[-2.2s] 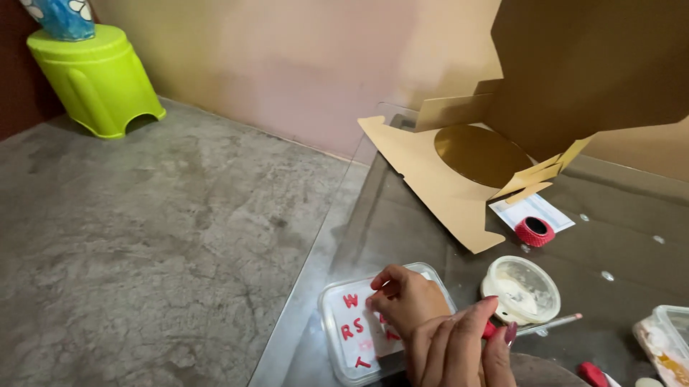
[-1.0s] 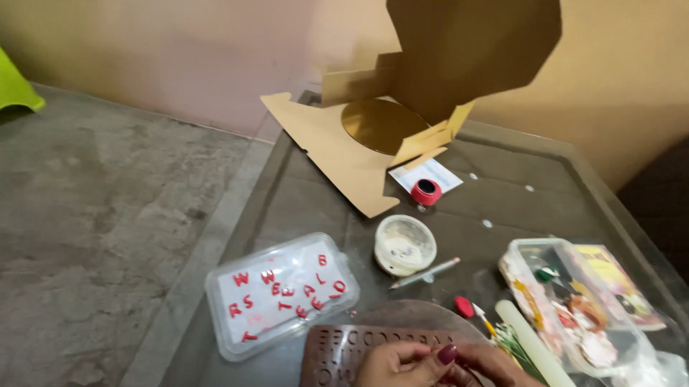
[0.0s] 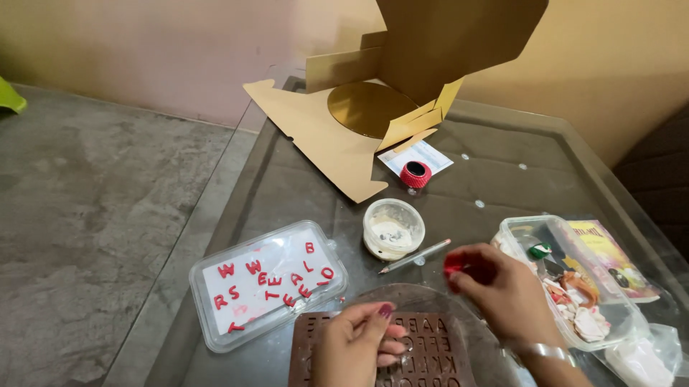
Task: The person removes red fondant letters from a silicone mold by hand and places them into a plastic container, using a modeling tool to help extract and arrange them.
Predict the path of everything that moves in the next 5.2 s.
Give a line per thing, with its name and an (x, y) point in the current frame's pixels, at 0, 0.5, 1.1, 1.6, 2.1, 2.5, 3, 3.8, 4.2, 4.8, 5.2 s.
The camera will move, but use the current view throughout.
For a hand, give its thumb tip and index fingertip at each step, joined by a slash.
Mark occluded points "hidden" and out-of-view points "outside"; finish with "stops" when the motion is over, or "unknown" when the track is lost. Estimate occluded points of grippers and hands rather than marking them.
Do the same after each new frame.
smooth red fondant lump: (454, 267) (465, 285) (479, 308) stops
rough red fondant chunk: hidden (390, 320) (411, 334) (433, 350) (356, 288) (320, 307) (359, 331) (361, 331) (370, 318) (352, 305) (349, 310)
left hand: (387, 310)/(391, 309) (399, 322)/(407, 329) (400, 342)/(398, 306) (420, 338)/(437, 350) (350, 291)/(364, 287) (314, 296)/(330, 280) (382, 323)/(384, 308) (381, 337)/(383, 307) (372, 296)/(367, 304) (358, 305)/(352, 296) (354, 308)/(356, 293)
right hand: (451, 280)/(449, 265) (501, 333)/(490, 315) (410, 367)/(402, 332) (439, 362)/(432, 334) (515, 299)/(483, 299) (507, 298)/(478, 288) (483, 300)/(461, 294) (473, 299)/(460, 300) (438, 283)/(427, 274) (377, 229)/(375, 224) (395, 222)/(384, 217)

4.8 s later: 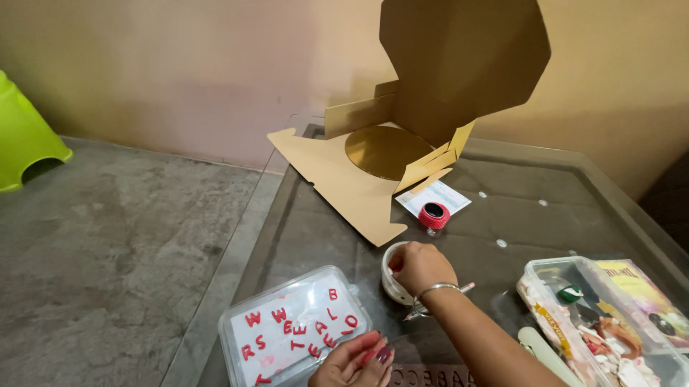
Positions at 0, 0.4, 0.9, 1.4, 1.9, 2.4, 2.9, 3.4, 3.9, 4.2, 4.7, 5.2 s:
brown silicone alphabet mold: (422, 378) (422, 378) (422, 378) (422, 378) (422, 378) (422, 378) (422, 378) (422, 378) outside outside outside outside
yellow modeling tool with white tip: (535, 382) (535, 382) (535, 382) (535, 382) (535, 382) (535, 382) (535, 382) (535, 382) (535, 382) (535, 382) (528, 378) (547, 357)
rough red fondant chunk: (374, 352) (371, 358) (413, 365) (431, 384) outside outside (381, 354) (386, 349) (389, 317) stops
left hand: (379, 352)/(373, 342) (376, 356)/(377, 339) (407, 358)/(409, 363) (423, 376)/(429, 378) (426, 377)/outside (428, 379)/outside (374, 354)/(385, 360) (377, 361)/(367, 332) outside/(426, 362) (426, 383)/(431, 362) (423, 376)/(424, 355) outside/(438, 372)
right hand: (397, 271)/(394, 266) (415, 265)/(404, 259) (458, 319)/(446, 314) outside/(432, 365) outside/(436, 369) outside/(433, 366) (453, 371)/(437, 375) (459, 374)/(456, 363) (449, 376)/(454, 353) (470, 385)/(481, 354) outside/(538, 367) (535, 367)/(543, 345)

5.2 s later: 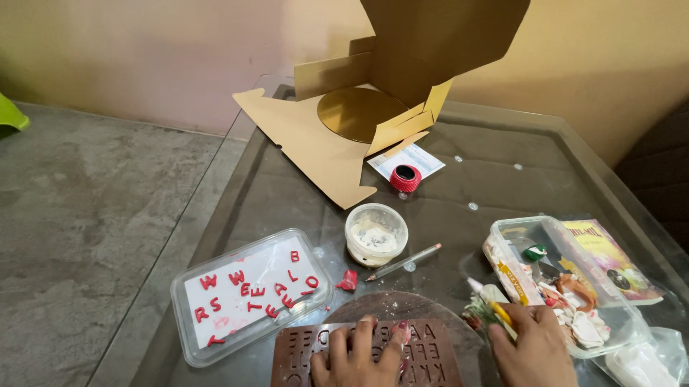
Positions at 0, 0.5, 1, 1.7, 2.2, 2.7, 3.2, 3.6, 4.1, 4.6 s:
yellow modeling tool with white tip: (503, 315) (465, 320) (450, 341) (442, 336) (436, 336) (436, 334) (438, 333) (438, 330) (440, 336) (450, 334)
green sprig with tiny white flowers: (479, 310) (453, 292) stops
left hand: (396, 346)/(397, 331) (400, 376)/(398, 321) (402, 374)/(397, 318) (400, 374)/(395, 325) (402, 375)/(383, 309) stops
right hand: (494, 325)/(504, 305) (459, 317)/(462, 311) (434, 339)/(441, 325) (425, 340)/(432, 324) (425, 340)/(426, 324) (421, 334)/(428, 320) (420, 335)/(428, 322) (425, 331)/(433, 318) (422, 337)/(429, 323) (435, 335)/(438, 323)

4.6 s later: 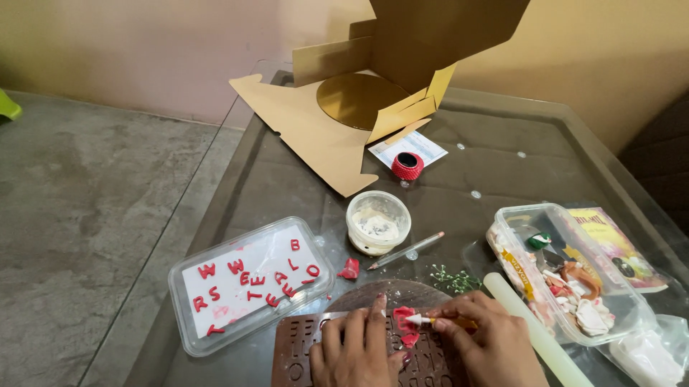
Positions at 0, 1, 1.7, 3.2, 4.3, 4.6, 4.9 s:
yellow modeling tool with white tip: (452, 322) (450, 314) (430, 302) (453, 336) (412, 339) (420, 358) (455, 339)
left hand: (402, 367)/(382, 293) (403, 367)/(383, 296) (403, 367)/(374, 286) (379, 322)/(380, 330) (359, 340)/(369, 314) (368, 370)/(391, 316) (387, 357)/(391, 342)
right hand: (436, 324)/(440, 312) (434, 312)/(435, 302) (411, 308)/(421, 297) (423, 331)/(417, 319) (394, 324)/(402, 314) (420, 360)/(403, 332) (435, 342)/(434, 309)

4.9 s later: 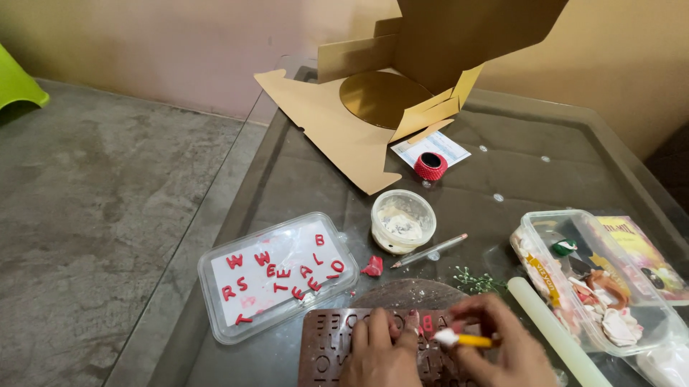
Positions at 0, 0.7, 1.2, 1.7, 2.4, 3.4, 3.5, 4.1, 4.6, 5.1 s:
yellow modeling tool with white tip: (480, 342) (457, 326) (456, 324) (459, 324) (460, 331) (467, 324) (462, 327) (470, 310) (450, 341) (449, 364)
left hand: (412, 357)/(414, 342) (413, 367)/(404, 308) (413, 367)/(403, 307) (411, 366)/(402, 308) (406, 367)/(403, 306) (414, 369)/(401, 305) (416, 372)/(400, 305) (417, 373)/(399, 307) (405, 376)/(399, 303) (410, 374)/(397, 304)
right hand: (460, 344)/(459, 311) (439, 321)/(457, 318) (439, 323)/(457, 317) (433, 324)/(449, 316) (435, 333)/(454, 321) (447, 323)/(461, 311) (439, 329)/(455, 316) (451, 307)/(460, 304) (456, 355)/(428, 321) (452, 374)/(429, 337)

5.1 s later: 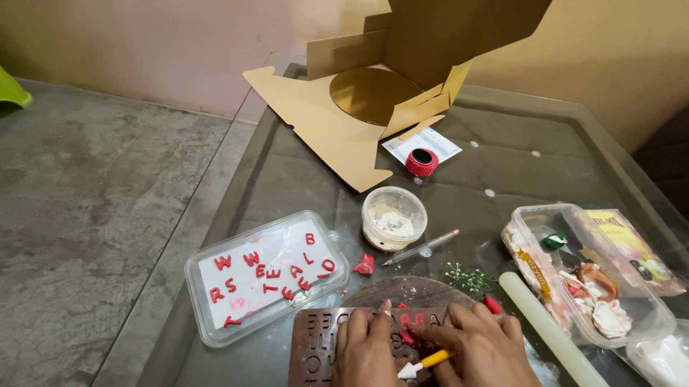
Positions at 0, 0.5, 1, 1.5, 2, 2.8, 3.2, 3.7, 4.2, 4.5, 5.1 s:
yellow modeling tool with white tip: (439, 357) (434, 345) (419, 306) (524, 304) (502, 312) (503, 321) stops
small red fondant piece: (411, 320) (411, 320) (411, 320) (411, 320) (411, 320) (394, 328) (371, 326) (376, 331) (384, 338) (384, 335) (375, 337)
left hand: (400, 368)/(387, 299) (383, 366)/(383, 302) (396, 363)/(377, 299) (400, 360)/(378, 302) (390, 353)/(359, 305) (386, 320)/(381, 314) (360, 315)/(353, 308) (369, 313)/(363, 315) (386, 310)/(387, 328) (381, 310)/(382, 327) (373, 307)/(362, 328)
right hand: (443, 367)/(420, 331) (426, 360)/(415, 325) (410, 312)/(415, 290) (497, 303)/(506, 306) (490, 308)/(514, 283) (426, 325)/(433, 282) (399, 340)/(410, 333) (375, 351)/(389, 311) (394, 333)/(391, 318) (427, 311)/(395, 311) (399, 329)/(387, 312)

